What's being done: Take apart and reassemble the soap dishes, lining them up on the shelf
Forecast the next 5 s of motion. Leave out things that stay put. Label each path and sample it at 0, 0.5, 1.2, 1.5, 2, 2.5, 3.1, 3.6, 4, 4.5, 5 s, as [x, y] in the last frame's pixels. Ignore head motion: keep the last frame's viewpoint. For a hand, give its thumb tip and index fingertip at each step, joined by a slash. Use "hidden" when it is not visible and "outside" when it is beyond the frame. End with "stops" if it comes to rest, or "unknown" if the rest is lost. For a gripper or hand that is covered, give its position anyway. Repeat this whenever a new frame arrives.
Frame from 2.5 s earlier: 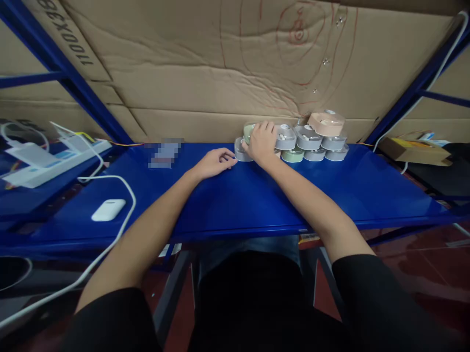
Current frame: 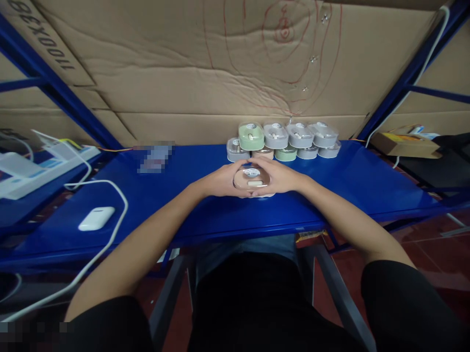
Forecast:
pink soap dish body: [252, 180] [235, 180] [247, 183] [247, 180] [247, 175] [249, 194] [249, 194] [244, 196] [243, 195] [245, 194] [248, 199]
clear soap dish lid: [252, 175] [272, 163] [292, 171] [292, 171] [292, 171] [280, 168] [266, 163] [244, 189] [243, 189] [245, 188] [248, 193]
cream soap dish tray: hidden hidden hidden hidden [223, 176] [231, 171] [231, 171] [228, 171] [228, 171] [229, 171] [232, 172]
left hand: [252, 197]/[253, 164] [228, 194]/[236, 172] [243, 202]/[250, 168] [240, 198]/[248, 163] [230, 190]/[239, 159] [225, 187]/[228, 162] [227, 188]/[230, 164] [225, 187]/[230, 172] [225, 187]/[231, 173] [226, 186]/[227, 175] [228, 187]/[232, 167]
right hand: [253, 198]/[242, 163] [269, 177]/[267, 155] [248, 203]/[243, 173] [246, 195]/[243, 174] [248, 189]/[243, 165] [253, 183]/[248, 166] [262, 181]/[254, 151] [242, 207]/[232, 181] [241, 208]/[230, 181] [242, 208]/[231, 179] [253, 213]/[234, 180]

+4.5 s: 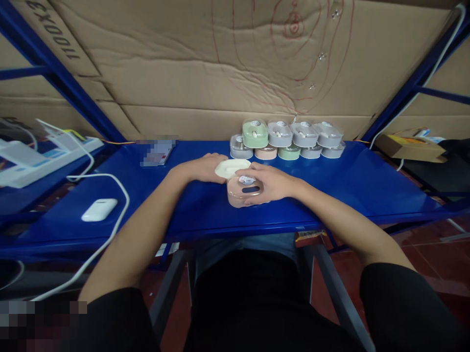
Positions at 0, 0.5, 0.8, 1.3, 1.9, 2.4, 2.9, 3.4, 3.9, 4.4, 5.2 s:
pink soap dish body: [247, 192] [250, 196] [258, 172] [258, 177] [256, 179] [255, 180] [254, 177] [252, 178] [194, 165] [190, 149] [191, 145]
clear soap dish lid: [248, 185] [251, 190] [260, 167] [259, 172] [257, 174] [256, 175] [254, 172] [252, 173] [195, 157] [189, 143] [190, 139]
cream soap dish tray: [231, 168] [235, 169] [234, 174] [268, 192] [267, 195] hidden hidden hidden hidden hidden hidden
left hand: [228, 183]/[230, 171] [231, 184]/[234, 163] [242, 191]/[246, 156] [258, 195]/[259, 156] [257, 197]/[258, 156] [256, 199]/[258, 163] [249, 194]/[255, 159] [257, 191]/[254, 167] [213, 162]/[189, 152] [204, 158]/[185, 144] [201, 154]/[187, 140]
right hand: [244, 205]/[233, 175] [255, 210]/[236, 177] [257, 190]/[248, 152] [256, 193]/[248, 157] [253, 193]/[247, 158] [252, 196]/[246, 163] [261, 192]/[251, 162] [258, 193]/[250, 162] [255, 187]/[253, 174] [254, 188]/[253, 176] [263, 157]/[257, 137]

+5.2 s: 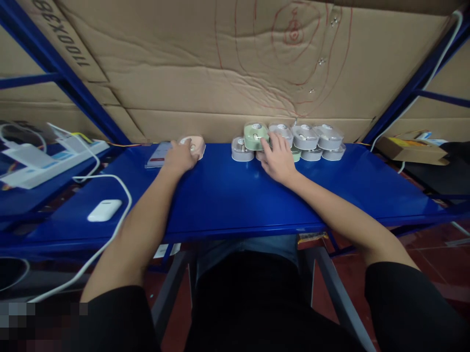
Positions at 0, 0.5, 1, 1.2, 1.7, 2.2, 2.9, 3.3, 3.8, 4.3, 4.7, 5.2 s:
green soap dish body: [256, 138] [250, 136] [241, 155] [242, 167] [253, 180] [240, 181] [242, 182] [239, 178] [219, 166] [223, 168] [229, 168] [249, 179]
clear soap dish lid: [256, 130] [251, 129] [241, 145] [242, 159] [253, 174] [269, 168] [284, 170] [284, 170] [268, 170] [247, 177] [246, 184] [277, 137]
left hand: [203, 156]/[189, 142] [206, 156]/[191, 142] [240, 165]/[231, 134] [238, 177]/[238, 150] [250, 197]/[255, 162] [230, 199]/[235, 174] [240, 199]/[242, 175] [240, 192]/[241, 170] [220, 180]/[209, 166] [223, 185]/[214, 173] [233, 187]/[220, 172] [242, 197]/[248, 167]
right hand: [264, 159]/[258, 140] [256, 144]/[250, 132] [258, 165]/[247, 143] [258, 177]/[247, 155] [252, 187]/[246, 161] [268, 183]/[264, 164] [247, 183]/[240, 181] [247, 181]/[238, 178] [264, 182]/[270, 168] [245, 193]/[237, 165] [244, 200]/[237, 173] [267, 145]/[277, 123]

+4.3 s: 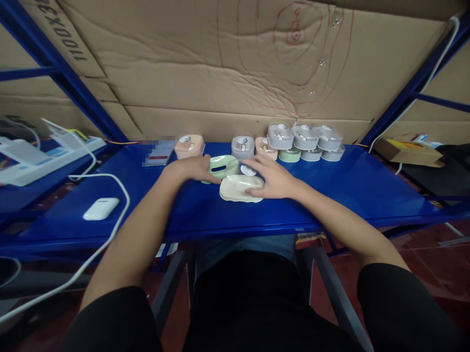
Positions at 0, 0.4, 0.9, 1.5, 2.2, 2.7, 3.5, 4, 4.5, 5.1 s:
green soap dish body: [223, 167] [228, 167] [250, 178] [249, 192] [255, 185] [249, 183] [211, 167] [218, 150] [216, 148] [213, 147]
clear soap dish lid: [247, 176] [246, 183] [278, 137] [267, 145] [258, 162] [249, 177] [210, 162] [217, 144] [215, 142] [213, 142]
cream soap dish tray: [239, 190] [239, 190] [239, 190] [252, 208] [257, 196] [248, 196] hidden hidden hidden hidden
gray soap dish body: [242, 148] [242, 148] [242, 148] [242, 148] [242, 148] [242, 148] [242, 148] [242, 148] [240, 149] [248, 175]
clear soap dish lid: [242, 142] [242, 142] [242, 142] [242, 142] [242, 142] [242, 142] [242, 142] [242, 142] [240, 142] [248, 169]
left hand: [223, 184]/[213, 172] [232, 186]/[220, 171] [242, 196]/[248, 166] [237, 212]/[242, 187] [249, 201]/[252, 168] [233, 197]/[235, 169] [212, 178]/[198, 170] [218, 158]/[204, 146] [217, 153]/[211, 145] [233, 160]/[232, 154]
right hand: [245, 192]/[237, 164] [244, 200]/[237, 173] [267, 145]/[277, 123] [258, 155]/[268, 135] [254, 177]/[253, 152] [252, 194]/[240, 170] [250, 178]/[248, 161] [248, 177]/[247, 164] [236, 170]/[239, 146] [240, 184]/[248, 164]

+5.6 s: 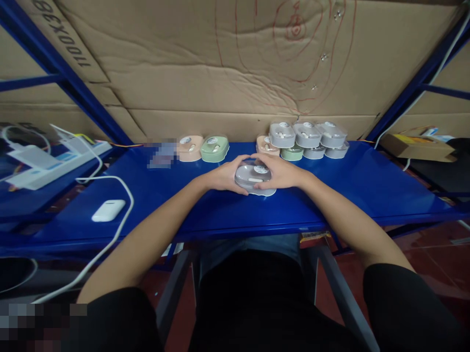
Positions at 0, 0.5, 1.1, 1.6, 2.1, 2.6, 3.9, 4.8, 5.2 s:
gray soap dish body: [253, 179] [240, 177] [250, 178] [254, 181] [250, 192] [255, 169] [250, 176] [255, 179] [236, 161]
clear soap dish lid: [253, 173] [276, 169] [290, 169] [290, 169] [290, 169] hidden [277, 155] [255, 173] [236, 155]
cream soap dish tray: [263, 195] hidden hidden [236, 165] [237, 163] [233, 176] [255, 189] hidden hidden
left hand: [248, 196]/[254, 157] [230, 192]/[237, 167] [247, 195]/[252, 162] [237, 181]/[235, 156] [245, 177]/[227, 159] [242, 189]/[245, 157] [242, 193]/[246, 159] [251, 191]/[253, 164] [241, 172]/[219, 154]
right hand: [254, 188]/[245, 158] [271, 183]/[277, 168] [245, 193]/[243, 164] [255, 197]/[247, 163] [255, 212]/[240, 177] [256, 185]/[249, 155] [272, 171]/[276, 151] [260, 188]/[243, 166] [260, 162]/[260, 154]

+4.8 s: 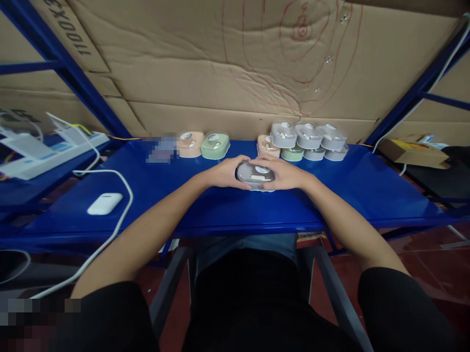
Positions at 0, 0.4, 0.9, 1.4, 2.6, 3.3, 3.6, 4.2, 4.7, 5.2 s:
gray soap dish body: [255, 178] [237, 159] [243, 154] [241, 152] [237, 145] stops
clear soap dish lid: [256, 172] [237, 153] [242, 149] [241, 145] [237, 139] stops
gray soap dish body: [283, 136] [283, 136] [281, 136] [279, 136] [249, 167] [259, 178] [251, 178] [248, 181] [249, 175] [249, 164]
clear soap dish lid: [283, 128] [283, 128] [282, 128] [280, 128] [249, 160] [259, 171] [274, 159] [280, 171] [293, 168] hidden
left hand: [251, 190]/[253, 163] [241, 171]/[220, 152] [236, 167]/[239, 150] [239, 164]/[242, 149] [242, 181]/[246, 155] [255, 192]/[256, 162] [239, 192]/[247, 166] [238, 196]/[246, 171] [244, 192]/[252, 157] [247, 177]/[248, 147]
right hand: [260, 187]/[244, 165] [261, 161]/[261, 153] [278, 152]/[279, 128] [284, 148]/[282, 128] [263, 175]/[249, 155] [259, 187]/[252, 161] [269, 175]/[269, 154] [277, 183]/[277, 164] [248, 189]/[246, 163] [248, 175]/[250, 153]

